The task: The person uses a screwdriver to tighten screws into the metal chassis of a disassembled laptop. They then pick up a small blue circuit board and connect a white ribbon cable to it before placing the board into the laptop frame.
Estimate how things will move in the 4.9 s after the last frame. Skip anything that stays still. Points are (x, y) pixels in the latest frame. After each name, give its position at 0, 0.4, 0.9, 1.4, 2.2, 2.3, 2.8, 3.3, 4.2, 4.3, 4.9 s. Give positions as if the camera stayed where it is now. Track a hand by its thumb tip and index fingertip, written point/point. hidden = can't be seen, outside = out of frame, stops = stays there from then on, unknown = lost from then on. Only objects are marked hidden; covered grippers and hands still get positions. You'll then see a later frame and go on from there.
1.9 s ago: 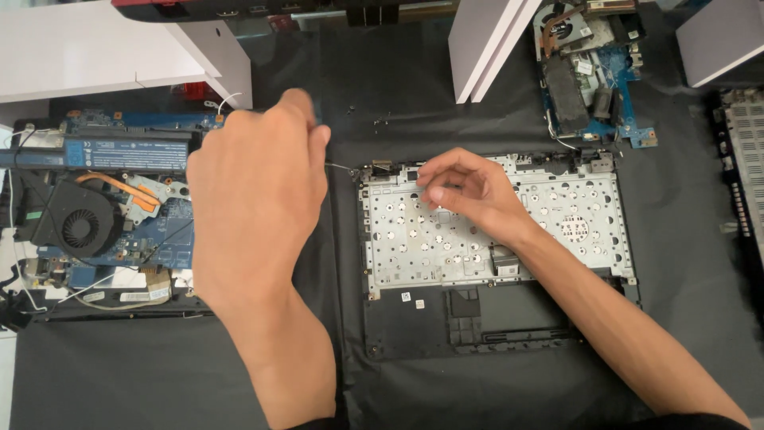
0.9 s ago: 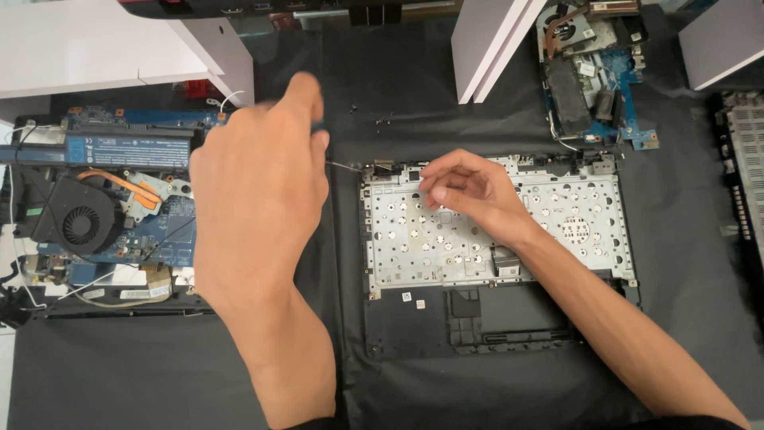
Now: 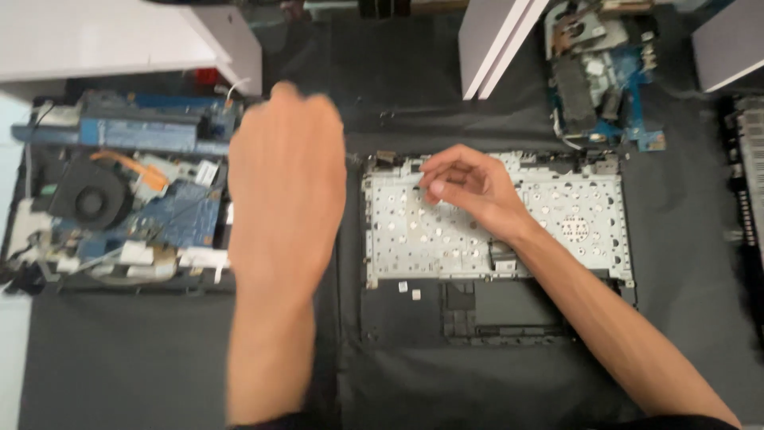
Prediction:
screwdriver with dark blue handle: hidden hidden hidden hidden (351, 236) (352, 233) (358, 236) (364, 238) (370, 251) stops
left hand: (321, 132)/(318, 139) (343, 140)/(342, 129) (341, 130)/(338, 119) (354, 156)/(346, 159) (362, 254)/(344, 264) (364, 254)/(346, 262) (370, 255)/(351, 265) (372, 257)/(353, 273) (478, 305)/(485, 267) (493, 323)/(488, 268) (506, 352)/(501, 276)
right hand: (435, 188)/(428, 173) (429, 194)/(422, 181) (431, 198)/(424, 185) (429, 201)/(422, 188) (451, 284)/(441, 255) (472, 292)/(465, 269) (626, 255)/(630, 239) (615, 263)/(615, 250) (570, 335)/(574, 303) (559, 361)/(563, 316) (540, 370)/(555, 345)

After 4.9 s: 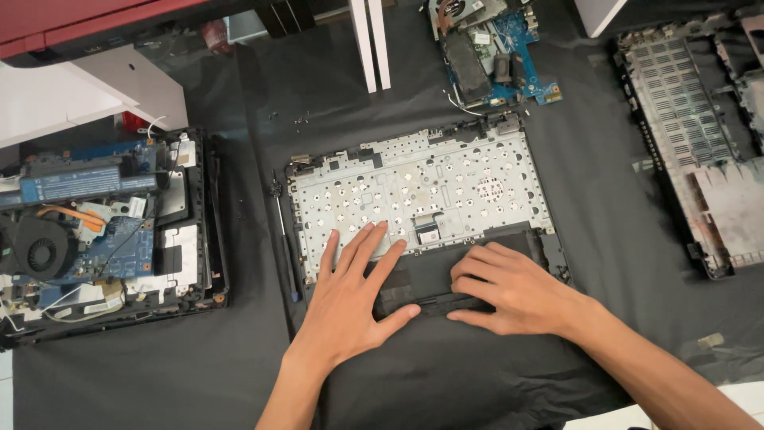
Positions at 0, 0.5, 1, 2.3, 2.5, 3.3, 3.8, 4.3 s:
black speaker pair with white cable: (505, 69) (505, 69) (505, 69) (505, 69) (505, 69) (539, 50) (569, 12) (588, 38)
left hand: (417, 309)/(401, 241) (419, 309)/(401, 242) (418, 308)/(402, 241) (423, 210)/(403, 181) (447, 168)/(424, 139) (434, 165)/(414, 139) (428, 164)/(409, 140) (424, 162)/(404, 141)
right hand: (454, 319)/(462, 294) (454, 320)/(464, 294) (454, 320)/(464, 294) (514, 102)/(521, 76) (512, 95)/(527, 37) (545, 51)/(550, 42) (581, 17)/(573, 14) (612, 32)/(594, 36)

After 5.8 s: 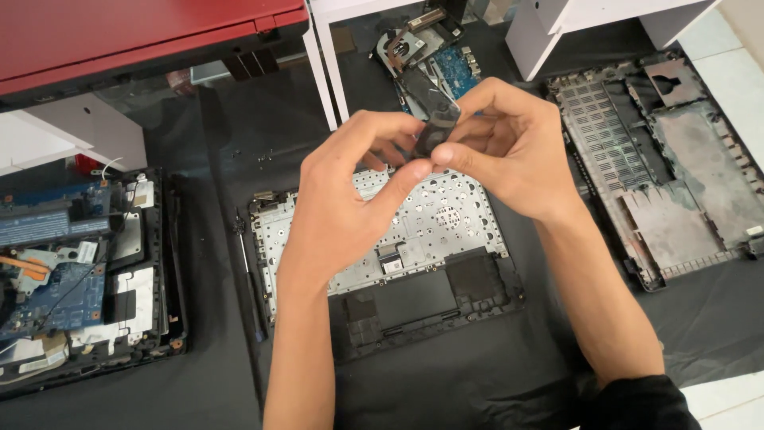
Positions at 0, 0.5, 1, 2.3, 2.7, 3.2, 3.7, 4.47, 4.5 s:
black speaker pair with white cable: (434, 131) (409, 145) (403, 136) (233, 173) (356, 178) (361, 288) (384, 303) (382, 308) (382, 309)
left hand: (429, 165)/(418, 133) (402, 165)/(396, 135) (391, 142)/(371, 99) (97, 174)/(136, 190) (197, 270)/(201, 249) (253, 335)/(245, 323) (255, 334)/(244, 328) (265, 345)/(249, 335) (265, 346)/(249, 337)
right hand: (440, 152)/(454, 125) (427, 161)/(435, 124) (430, 159)/(434, 135) (448, 137)/(449, 129) (451, 133)/(451, 123) (499, 188)/(516, 193) (528, 216)/(523, 212) (506, 223)/(506, 220) (505, 223)/(507, 220)

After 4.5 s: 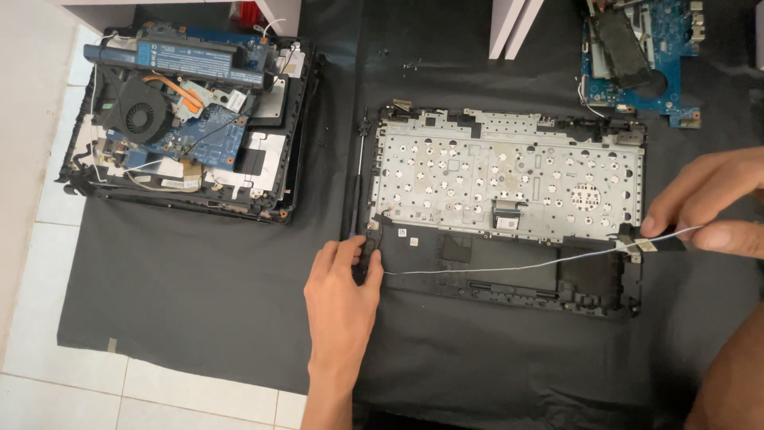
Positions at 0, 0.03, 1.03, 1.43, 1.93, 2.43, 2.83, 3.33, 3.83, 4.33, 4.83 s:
black speaker pair with white cable: (511, 269) (511, 270) (509, 266) (489, 262) (493, 270) (534, 280) (526, 323) (495, 308) (473, 301) (473, 300) (464, 284)
left hand: (374, 255)/(362, 239) (374, 255)/(362, 241) (374, 253)/(365, 245) (376, 254)/(367, 243) (391, 259)/(389, 239) (391, 265)/(396, 239) (388, 275)/(395, 261) (386, 293)/(400, 274) (397, 306)/(413, 278) (399, 311)/(417, 281) (413, 315)/(425, 288)
right hand: (691, 233)/(695, 230) (690, 233)/(695, 229) (677, 225)/(682, 222) (609, 210)/(618, 213) (585, 232)/(588, 232) (685, 274)/(677, 273) (623, 276)/(630, 261) (502, 320)/(510, 296) (500, 329)/(488, 302) (492, 324)/(488, 303) (475, 296)/(479, 283)

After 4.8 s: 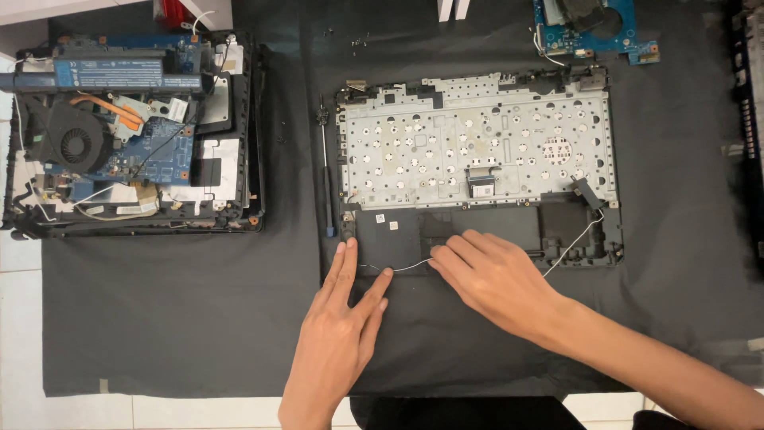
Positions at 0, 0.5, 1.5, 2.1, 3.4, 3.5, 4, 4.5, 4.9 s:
black speaker pair with white cable: (426, 260) (419, 251) (440, 276) (447, 272) (466, 271) (466, 268) (474, 274) (482, 277) (491, 276)
left hand: (380, 302)/(389, 272) (385, 304)/(390, 272) (411, 308)/(404, 259) (423, 317)/(418, 256) (453, 322)/(448, 271) (453, 317)/(447, 268) (458, 315)/(451, 270) (461, 314)/(459, 269) (488, 326)/(479, 275)
right hand: (440, 271)/(441, 257) (427, 258)/(435, 252) (450, 289)/(460, 286) (458, 280)/(471, 279) (475, 277)/(497, 285) (475, 276)/(497, 284) (481, 285)/(502, 292) (491, 288)/(503, 288) (502, 285)/(512, 286)

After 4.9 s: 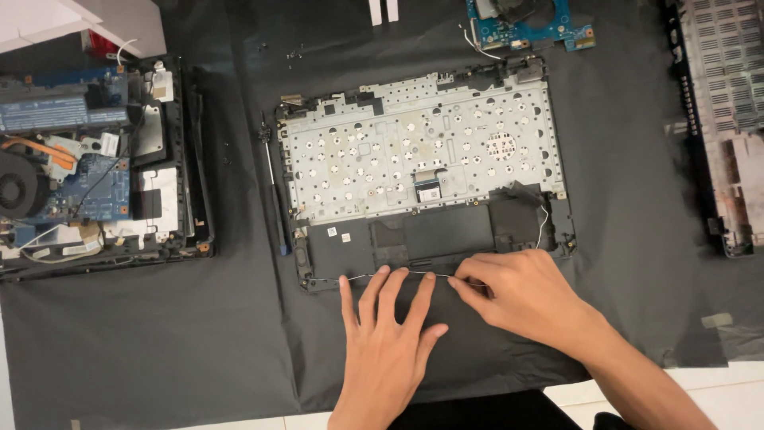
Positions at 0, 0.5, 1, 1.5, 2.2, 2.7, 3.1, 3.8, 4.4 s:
black speaker pair with white cable: (444, 276) (450, 271) (452, 273) (456, 269) (470, 268) (480, 263) (484, 265) (474, 264) (483, 264)
left hand: (444, 327)/(430, 276) (446, 326)/(428, 275) (443, 324)/(429, 275) (446, 322)/(439, 275) (459, 319)/(451, 270) (474, 317)/(468, 269) (475, 318)/(471, 269) (490, 312)/(485, 265) (511, 316)/(503, 265)
right hand: (456, 283)/(467, 283) (463, 277)/(475, 278) (467, 279)/(479, 280) (471, 274)/(485, 277) (491, 275)/(510, 275) (504, 267)/(518, 266) (513, 268)/(523, 265) (513, 270)/(527, 269) (525, 271)/(536, 269)

